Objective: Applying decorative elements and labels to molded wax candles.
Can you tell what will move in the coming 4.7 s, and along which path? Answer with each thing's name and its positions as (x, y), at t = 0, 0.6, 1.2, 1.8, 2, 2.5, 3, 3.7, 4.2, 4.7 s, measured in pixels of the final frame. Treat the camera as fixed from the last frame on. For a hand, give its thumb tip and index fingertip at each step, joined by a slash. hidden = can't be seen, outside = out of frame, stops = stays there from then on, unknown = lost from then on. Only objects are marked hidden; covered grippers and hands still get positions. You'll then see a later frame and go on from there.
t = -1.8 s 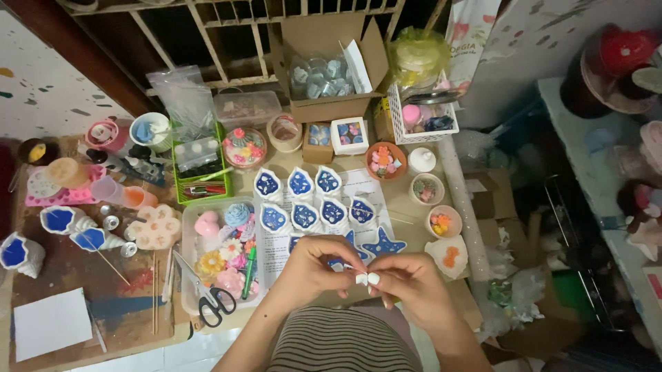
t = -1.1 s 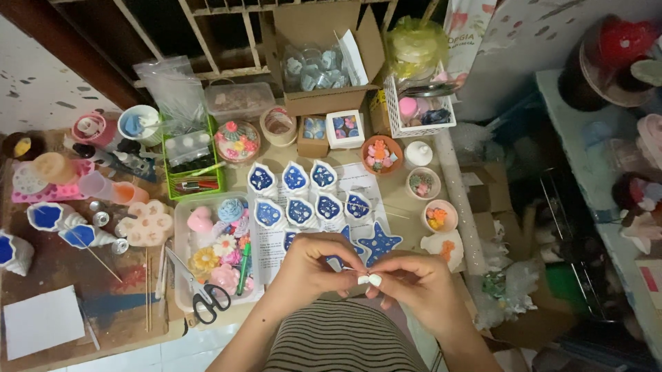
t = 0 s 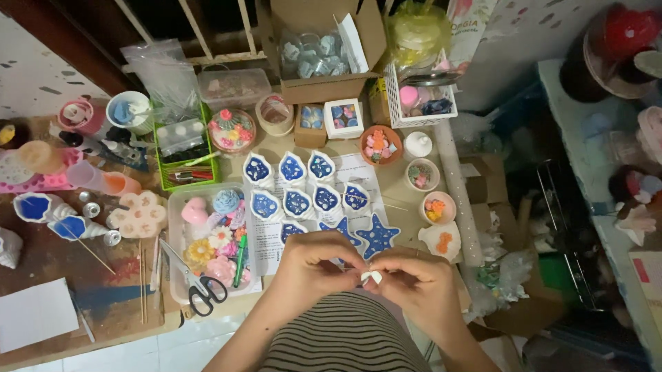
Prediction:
small white printed label: (370, 273) (370, 277) (370, 280) (367, 280) (367, 283) (369, 284) (369, 284) (381, 288) (448, 299) (513, 288)
left hand: (356, 273)/(363, 263) (353, 279)/(362, 268) (354, 281)/(362, 270) (353, 281)/(358, 273) (352, 284)/(359, 274) (353, 284)/(361, 275) (354, 285)/(359, 275) (365, 287)/(373, 280) (439, 304)/(460, 297) (502, 297)/(512, 288)
right hand: (377, 278)/(372, 266) (379, 281)/(377, 271) (374, 284)/(375, 269) (375, 284)/(374, 269) (376, 286)/(371, 275) (376, 286)/(371, 275) (376, 291)/(374, 275) (391, 296)/(387, 280) (440, 294)/(434, 284) (479, 271)/(471, 278)

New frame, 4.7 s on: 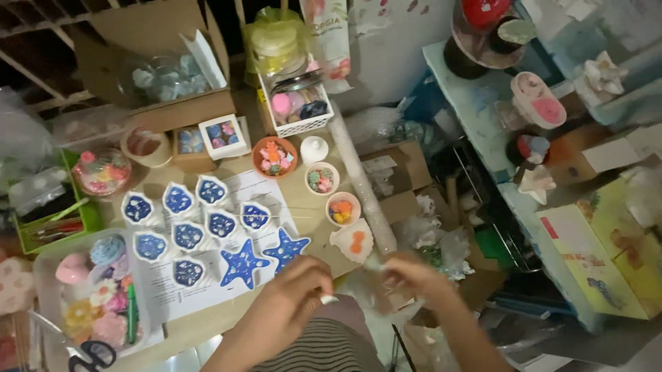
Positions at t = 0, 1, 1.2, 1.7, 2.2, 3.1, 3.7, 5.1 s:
white conch shell candle with blue wax: (190, 273) (190, 273) (190, 273) (193, 270) (189, 265) (151, 282) (151, 265) (239, 257)
small white printed label: (333, 297) (282, 279) (260, 287) (283, 286) (207, 257) (145, 293) hidden hidden
left hand: (325, 308)/(328, 298) (276, 282)/(274, 277) (257, 289)/(254, 283) (212, 271)/(162, 266) (165, 277)/(173, 252) (91, 315)/(159, 240) (149, 304)/(113, 234) (230, 295)/(221, 245)
right hand: (387, 266)/(383, 275) (291, 278)/(285, 272) (268, 288)/(263, 280) (291, 283)/(291, 277) (217, 254)/(212, 250) (140, 308)/(159, 254) (210, 241)/(208, 227) (245, 277)/(249, 253)

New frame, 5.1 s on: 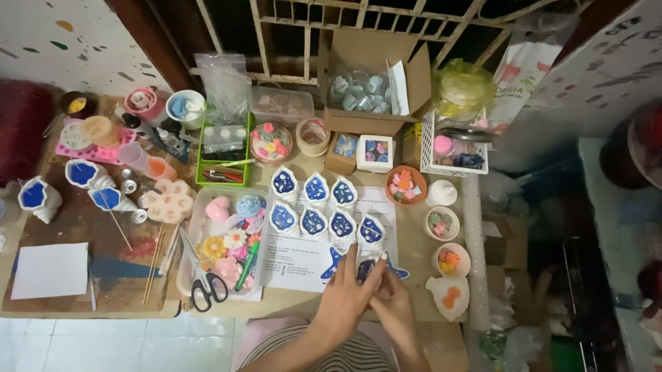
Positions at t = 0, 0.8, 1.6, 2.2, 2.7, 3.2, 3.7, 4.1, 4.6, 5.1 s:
white conch shell candle with blue wax: (369, 269) (377, 183) (371, 189) stops
white conch shell candle with blue wax: (342, 226) (342, 226) (342, 226) (340, 214) (368, 227) (328, 240) (320, 261) (318, 251) (309, 249) (300, 254)
left hand: (364, 304)/(383, 259) (279, 291)/(255, 263) (229, 332)/(200, 311) (231, 339)/(201, 319) (230, 330)/(201, 309) (256, 311)/(249, 300) (290, 269)/(285, 259) (289, 270)/(284, 260) (291, 275)/(291, 268) (281, 273)/(281, 268)
right hand: (366, 289)/(374, 268) (373, 195)/(383, 170) (365, 206)/(381, 176) (332, 226)/(351, 206) (389, 224)/(370, 214) (336, 245)/(342, 231) (315, 269)/(332, 256) (309, 257)/(328, 249) (298, 257)/(316, 247) (304, 257)/(312, 248)

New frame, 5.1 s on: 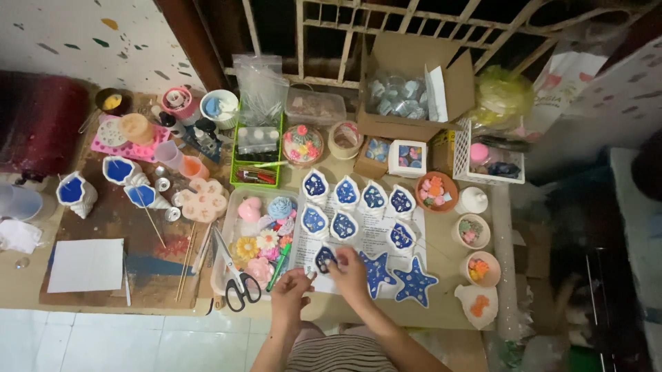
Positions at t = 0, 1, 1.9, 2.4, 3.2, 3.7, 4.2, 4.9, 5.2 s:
small white printed label: (310, 274) (393, 292) (446, 322) (457, 337) (464, 342) (465, 339) (466, 338) stops
left hand: (308, 279)/(307, 273) (391, 302)/(391, 295) (450, 330)/(450, 324) (459, 343)/(461, 337) (469, 352)/(470, 345) (468, 348)/(468, 341) (467, 346)/(468, 342) (471, 347)/(473, 340) (472, 347)/(475, 341)
right hand: (329, 263)/(337, 254) (404, 308)/(403, 301) (465, 337)/(459, 331) (473, 347)/(468, 342) (480, 355)/(476, 349) (483, 354)/(477, 348) (487, 353)/(479, 348) (489, 354)/(483, 350) (492, 357)/(484, 350)

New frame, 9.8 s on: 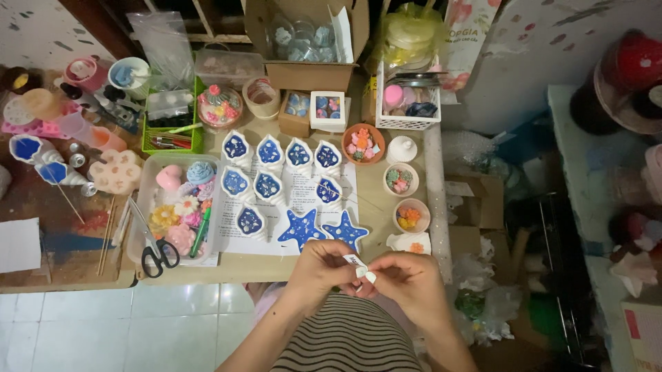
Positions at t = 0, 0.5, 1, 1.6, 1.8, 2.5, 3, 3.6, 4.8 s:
white conch shell candle with blue wax: (249, 221) (249, 221) (249, 221) (249, 221) (249, 221) (249, 221) (249, 221) (239, 214) (210, 200)
small white printed label: (354, 260) (355, 264) (354, 264) (379, 254) (392, 267) (376, 263) (333, 268) (337, 252) (258, 224)
left hand: (359, 269)/(360, 265) (360, 275)/(361, 270) (360, 273)/(360, 270) (371, 275)/(371, 261) (381, 278)/(387, 268) (366, 252)/(369, 242) (329, 258)/(331, 234) (268, 230)/(233, 210) (193, 215)/(247, 177)
right hand: (374, 273)/(368, 270) (374, 278)/(369, 275) (375, 279)/(369, 274) (390, 271)/(385, 269) (396, 272)/(391, 269) (539, 294)/(554, 307) (358, 256)/(348, 261) (348, 256)/(347, 251) (261, 228)/(271, 220)

